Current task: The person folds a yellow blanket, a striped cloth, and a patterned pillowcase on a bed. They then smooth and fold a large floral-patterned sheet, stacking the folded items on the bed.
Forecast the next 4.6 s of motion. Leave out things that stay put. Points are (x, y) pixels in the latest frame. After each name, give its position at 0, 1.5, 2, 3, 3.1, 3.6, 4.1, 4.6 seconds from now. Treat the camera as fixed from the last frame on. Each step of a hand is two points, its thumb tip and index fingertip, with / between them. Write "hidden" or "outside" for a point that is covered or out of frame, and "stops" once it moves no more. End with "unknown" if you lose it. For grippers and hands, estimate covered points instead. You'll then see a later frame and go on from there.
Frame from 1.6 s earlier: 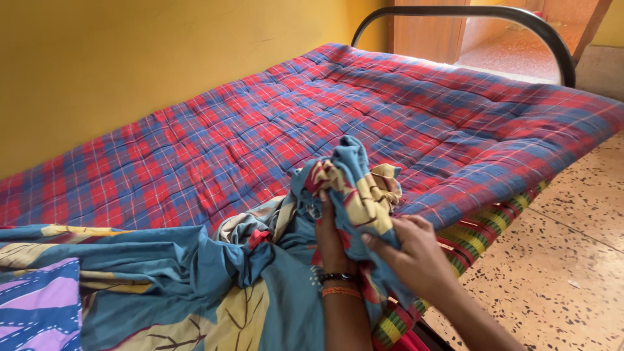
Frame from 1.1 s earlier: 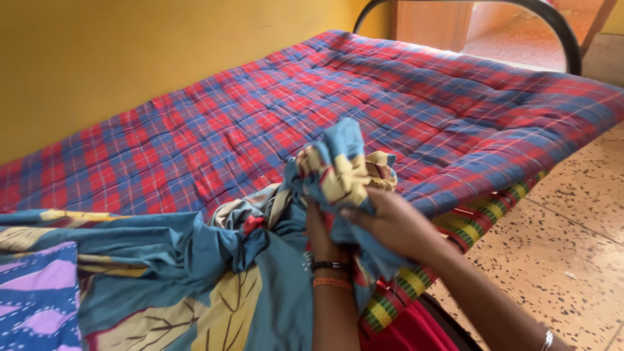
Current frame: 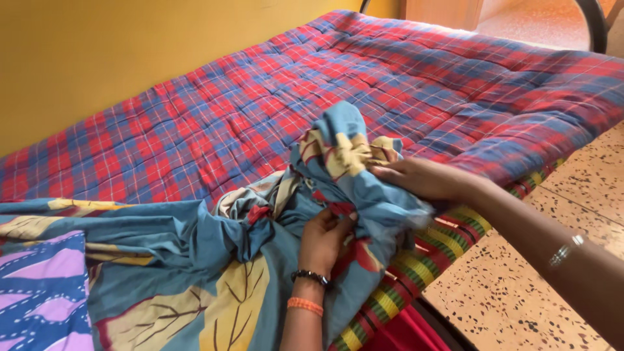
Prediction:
teal floral bedsheet: (312, 214) (303, 244) (227, 270) (136, 210) (155, 211) (200, 260) (213, 267) (202, 267)
left hand: (354, 217)/(355, 213) (219, 252)/(223, 242) (186, 276)/(187, 262) (233, 283)/(207, 248) (203, 278)/(195, 249) (113, 261)/(95, 234) (258, 293)/(203, 253) (200, 298)/(182, 254)
right hand: (379, 174)/(380, 186) (409, 207)/(371, 164) (181, 281)/(176, 261) (112, 149)/(100, 78) (136, 145)/(120, 72) (232, 218)/(221, 169) (238, 250)/(232, 204) (235, 250)/(233, 199)

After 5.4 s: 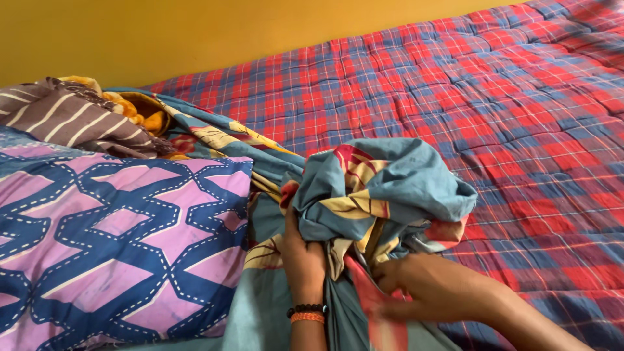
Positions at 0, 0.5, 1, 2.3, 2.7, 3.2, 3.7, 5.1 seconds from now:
teal floral bedsheet: (351, 224) (353, 216) (343, 216) (355, 211) (350, 219) (356, 223) (362, 227) (103, 349)
left hand: (311, 224)/(295, 194) (355, 228)/(310, 195) (391, 267)/(375, 260) (367, 235)/(359, 195) (364, 244)/(337, 191) (356, 259)/(325, 209) (366, 253)/(330, 211) (139, 285)/(109, 277)
right hand: (378, 322)/(383, 300) (381, 204)/(380, 207) (399, 174)/(404, 191) (378, 213)/(376, 178) (392, 229)/(385, 187) (395, 217)/(393, 176) (393, 238)/(386, 199) (156, 270)/(136, 240)

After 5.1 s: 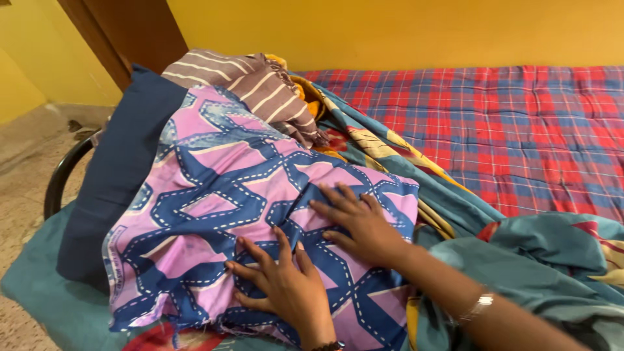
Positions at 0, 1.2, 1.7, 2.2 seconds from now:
purple and blue patterned pillow: (253, 219) (396, 176) (460, 227) (458, 227)
left hand: (302, 246)/(279, 229) (371, 243)/(380, 223) (420, 264)/(381, 221) (428, 230)/(379, 211)
right hand: (323, 239)/(312, 204) (429, 257)/(434, 243) (482, 243)/(484, 237) (473, 232)/(473, 215)

